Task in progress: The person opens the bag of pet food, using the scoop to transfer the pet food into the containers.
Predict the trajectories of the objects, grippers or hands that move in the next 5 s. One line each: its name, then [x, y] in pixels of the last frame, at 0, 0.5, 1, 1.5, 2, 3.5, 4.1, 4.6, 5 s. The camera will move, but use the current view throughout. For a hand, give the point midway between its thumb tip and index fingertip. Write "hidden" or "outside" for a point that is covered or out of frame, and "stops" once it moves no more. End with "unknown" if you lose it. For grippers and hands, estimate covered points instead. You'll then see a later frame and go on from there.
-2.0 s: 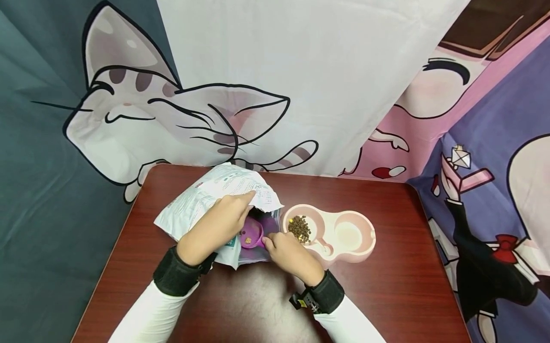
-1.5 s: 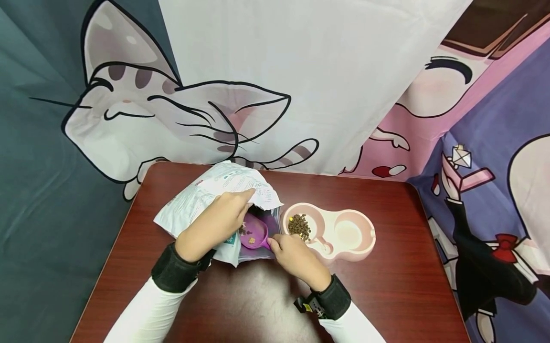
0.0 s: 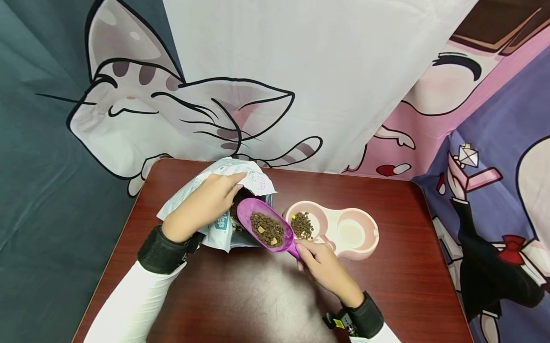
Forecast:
purple plastic scoop: [271, 231] [319, 240] [361, 238] [378, 232] [376, 230] [386, 217] [390, 215] [399, 224] [398, 229]
right hand: [286, 248] [338, 262] [380, 257] [392, 245] [392, 242] [399, 229] [397, 233] [391, 242] [385, 248]

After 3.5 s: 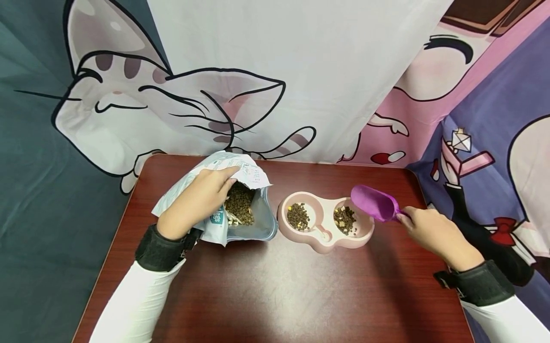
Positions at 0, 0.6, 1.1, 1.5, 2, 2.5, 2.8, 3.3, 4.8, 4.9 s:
purple plastic scoop: [380, 206] [384, 204] [394, 213] [393, 217] [388, 220] [390, 222] [390, 222] [391, 222] [392, 230] [392, 230]
right hand: [394, 218] [391, 222] [386, 231] [380, 237] [377, 241] [375, 241] [376, 241] [379, 241] [262, 223] [264, 226]

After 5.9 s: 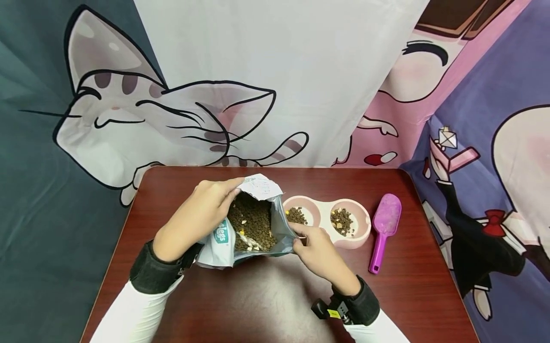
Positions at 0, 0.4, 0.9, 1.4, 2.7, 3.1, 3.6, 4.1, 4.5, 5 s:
teal and white pet food bag: [242, 224] [245, 223] [241, 221] [240, 222] [210, 233] [210, 237] [222, 248] [223, 239] [222, 236] [224, 233]
left hand: [237, 183] [225, 186] [222, 235] [220, 242] [150, 230] [143, 222] [156, 222] [164, 207] [162, 201] [167, 195]
right hand: [281, 232] [279, 227] [279, 224] [275, 181] [256, 215] [261, 228] [278, 232] [262, 220] [266, 214] [253, 205]

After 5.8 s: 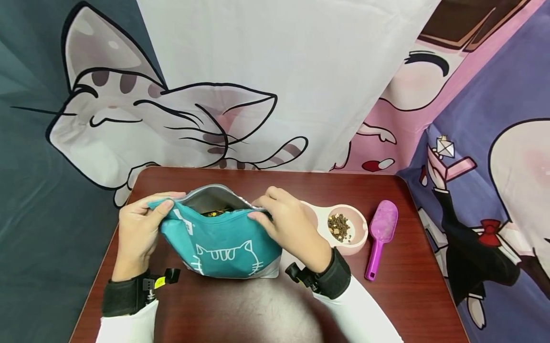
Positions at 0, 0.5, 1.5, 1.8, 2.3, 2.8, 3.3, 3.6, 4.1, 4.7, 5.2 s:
left hand: [167, 197] [174, 210] [187, 213] [183, 214] [183, 218] [180, 218] [195, 216] [191, 217] [190, 220] [200, 218] [198, 219]
right hand: [245, 212] [247, 220] [250, 223] [252, 222] [239, 219] [241, 222] [241, 222] [242, 221] [229, 221] [228, 219] [220, 218]

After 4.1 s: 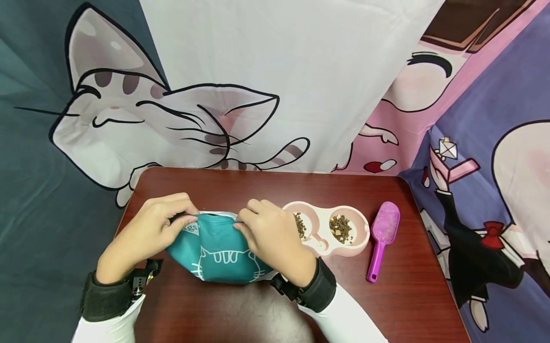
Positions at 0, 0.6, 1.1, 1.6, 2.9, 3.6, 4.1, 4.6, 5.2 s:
left hand: [192, 221] [201, 219] [199, 220] [204, 221] [211, 225] [208, 227] [207, 232] [200, 241] unknown
right hand: [230, 222] [229, 220] [222, 219] [219, 219] [216, 221] [229, 227] [242, 235] [256, 244] unknown

